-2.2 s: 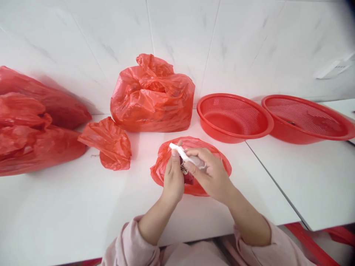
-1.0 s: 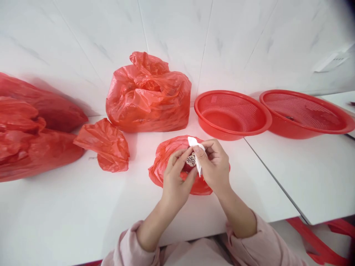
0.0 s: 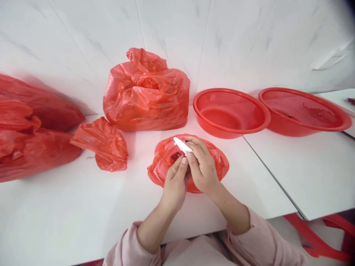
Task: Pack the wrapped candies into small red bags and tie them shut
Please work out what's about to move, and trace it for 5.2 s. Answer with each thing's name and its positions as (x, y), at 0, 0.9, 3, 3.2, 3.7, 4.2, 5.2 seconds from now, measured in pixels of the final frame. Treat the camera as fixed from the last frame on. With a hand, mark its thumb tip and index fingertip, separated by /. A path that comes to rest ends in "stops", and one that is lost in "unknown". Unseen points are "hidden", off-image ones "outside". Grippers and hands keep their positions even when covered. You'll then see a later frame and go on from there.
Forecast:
white tissue: (184, 146) (189, 154) (278, 177) (246, 155) hidden hidden (253, 167)
small red plastic bag: (187, 164) (187, 164) (187, 164) (187, 164) (184, 162) (184, 173) (193, 174)
red and white wrapped candy: (183, 162) (185, 163) (190, 152) stops
left hand: (189, 158)/(197, 154) (187, 155)/(188, 167) (162, 150)/(161, 139) (160, 161)/(150, 146) (154, 156)/(152, 161) (148, 167)/(147, 175) (159, 174)/(156, 172)
right hand: (193, 152)/(183, 142) (192, 157)/(185, 143) (271, 177)/(249, 167) (250, 158)/(244, 147) (221, 154)/(213, 144) (226, 180)/(218, 173) (207, 181)/(201, 180)

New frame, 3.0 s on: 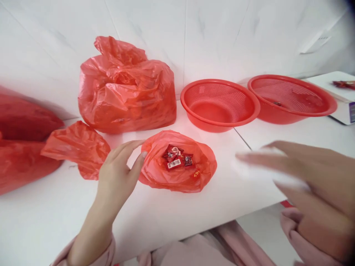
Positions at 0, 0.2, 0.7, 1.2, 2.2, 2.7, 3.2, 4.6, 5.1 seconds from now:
white tissue: (266, 173) (235, 148) hidden hidden (238, 165) stops
small red plastic bag: (177, 163) (177, 163) (172, 163) (174, 174) (183, 175) (182, 173) (180, 169) (182, 171) (183, 171)
red and white wrapped candy: (175, 151) (175, 151) (175, 151) (175, 151) (175, 151) (171, 159) (178, 150) (188, 157) (189, 157)
dark red wrapped candy: (188, 160) (188, 160) (188, 160) (188, 160) (192, 164) (192, 163) (192, 162) (200, 168) (199, 171)
left hand: (144, 154)/(143, 142) (145, 166)/(134, 149) (135, 162)/(134, 168) (128, 176)/(129, 184) (143, 181)/(141, 179) (140, 179)/(137, 177) (139, 177)/(136, 174) (142, 173)/(138, 172) (142, 173)/(139, 173)
right hand: (259, 174)/(236, 165) (240, 151)/(234, 140) (210, 151)/(202, 140) (217, 176)/(209, 170) (198, 179)/(192, 179) (187, 162)/(181, 158) (191, 148)/(189, 149) (206, 163)/(194, 167) (206, 167)/(190, 162)

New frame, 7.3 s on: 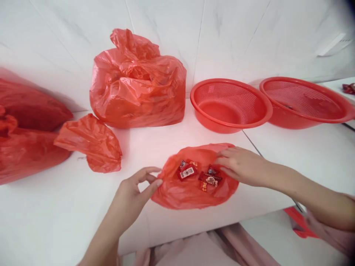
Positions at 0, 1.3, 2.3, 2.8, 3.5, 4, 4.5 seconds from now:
small red plastic bag: (194, 177) (187, 184) (166, 183) (161, 185) (165, 181) (169, 177) (163, 171)
red plastic colander: (231, 105) (231, 105) (225, 103) (322, 104) stops
red plastic colander with white sticker: (306, 103) (306, 103) (306, 103) (281, 104) (255, 105) (231, 103) (231, 103)
left hand: (160, 181)/(157, 177) (200, 155)/(198, 162) (158, 149)/(160, 165) (151, 152)/(156, 168) (157, 145)/(162, 156) (169, 132)/(174, 146) (173, 145)/(173, 153)
right hand: (222, 165)/(216, 167) (215, 140)/(203, 131) (230, 128)/(228, 128) unknown

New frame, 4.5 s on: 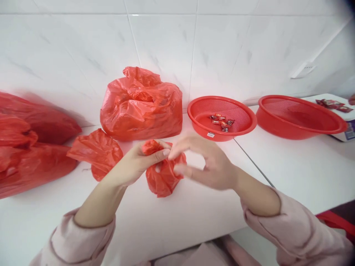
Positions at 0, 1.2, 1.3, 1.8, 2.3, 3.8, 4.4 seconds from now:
small red plastic bag: (164, 172) (178, 173) (177, 173) (180, 179) (180, 179) (181, 179) (176, 158)
left hand: (172, 151)/(172, 158) (153, 179)/(160, 174) (158, 168)/(164, 168) (169, 165)/(166, 175) (172, 168)/(171, 174) (181, 158)/(182, 169) (174, 165)/(177, 163)
right hand: (176, 164)/(173, 161) (201, 150)/(204, 156) (195, 151)/(195, 157) (187, 159)/(186, 161) (187, 160)/(186, 163) (167, 146)/(168, 141) (192, 166)/(189, 164)

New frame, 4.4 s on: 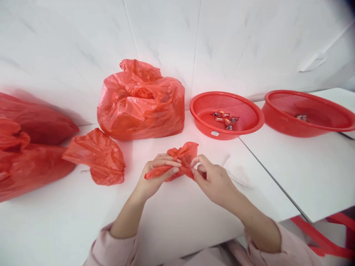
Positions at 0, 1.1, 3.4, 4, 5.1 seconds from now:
small red plastic bag: (180, 161) (178, 190) (24, 217) stops
small red plastic bag: (99, 156) (99, 156) (99, 156) (133, 162) (184, 177)
left hand: (178, 168)/(181, 165) (173, 176)/(172, 165) (77, 167)/(43, 159) (129, 174)/(111, 156) (172, 187)/(180, 185)
right hand: (197, 168)/(194, 166) (181, 177)/(176, 176) (174, 185)/(170, 189) (171, 169)/(177, 152) unknown

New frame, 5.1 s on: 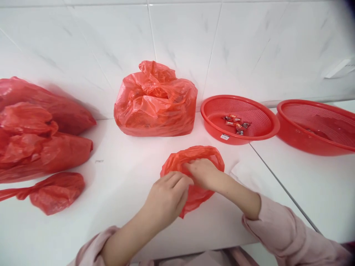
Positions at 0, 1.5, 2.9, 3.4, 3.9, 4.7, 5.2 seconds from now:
small red plastic bag: (192, 176) (188, 180) (185, 181) stops
dark red wrapped candy: (240, 132) (240, 132) (229, 142) (193, 175) stops
left hand: (179, 184)/(187, 183) (179, 215)/(183, 199) (159, 163)/(159, 160) (158, 171)/(158, 163) (153, 162)/(154, 162) (152, 166)/(154, 164) (154, 165)/(155, 164)

